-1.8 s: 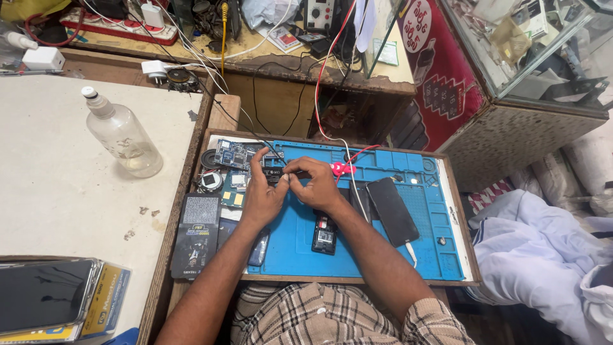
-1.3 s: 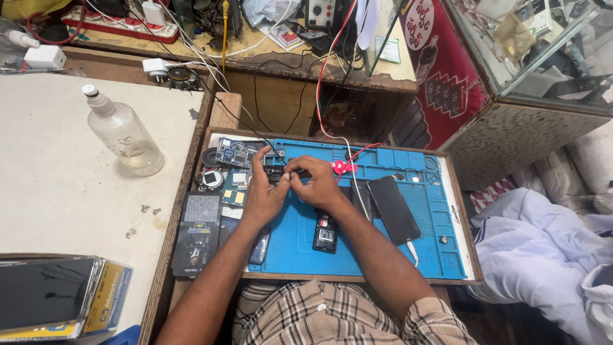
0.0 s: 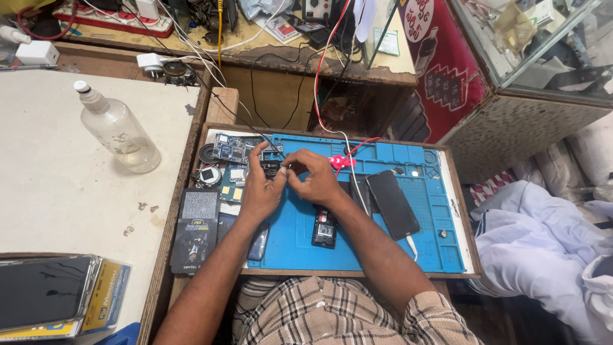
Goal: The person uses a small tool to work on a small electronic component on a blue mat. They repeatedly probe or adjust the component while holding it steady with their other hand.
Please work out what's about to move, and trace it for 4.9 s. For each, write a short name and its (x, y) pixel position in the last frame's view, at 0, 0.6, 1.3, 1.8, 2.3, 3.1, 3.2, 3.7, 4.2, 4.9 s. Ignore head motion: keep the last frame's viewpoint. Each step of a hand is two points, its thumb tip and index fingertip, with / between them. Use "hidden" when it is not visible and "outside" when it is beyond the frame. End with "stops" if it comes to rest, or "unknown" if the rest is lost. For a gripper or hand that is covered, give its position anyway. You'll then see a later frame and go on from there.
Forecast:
left hand: (283, 169)/(264, 143) (283, 166)/(264, 141) (282, 167)/(274, 149) (281, 166)/(272, 149) (281, 164)/(264, 143) (280, 164)/(269, 146) (280, 165)/(273, 147) (283, 166)/(277, 146) (282, 165)/(272, 143) (282, 165)/(267, 142)

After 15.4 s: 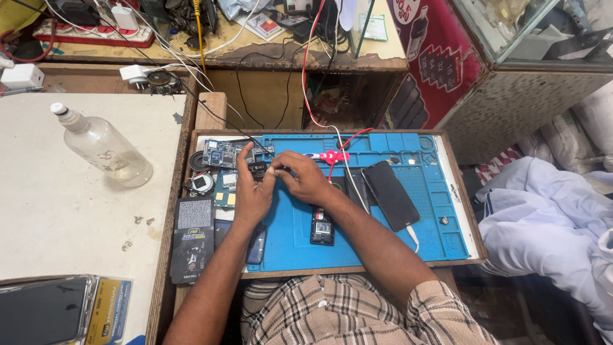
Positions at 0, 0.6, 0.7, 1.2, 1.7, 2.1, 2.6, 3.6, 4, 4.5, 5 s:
test probe with black lead: (272, 155) (272, 156) (272, 156) (271, 158) (271, 158) (271, 158) (273, 157) (286, 153) (278, 156) (272, 153) (270, 154)
left hand: (271, 169)/(250, 145) (272, 168)/(250, 143) (272, 169)/(250, 145) (271, 170)/(249, 146) (271, 171)/(250, 146) (271, 170)/(250, 147) (273, 169)/(251, 144) (278, 172)/(264, 151) (273, 170)/(255, 144) (267, 167)/(244, 143) (265, 168)/(242, 143)

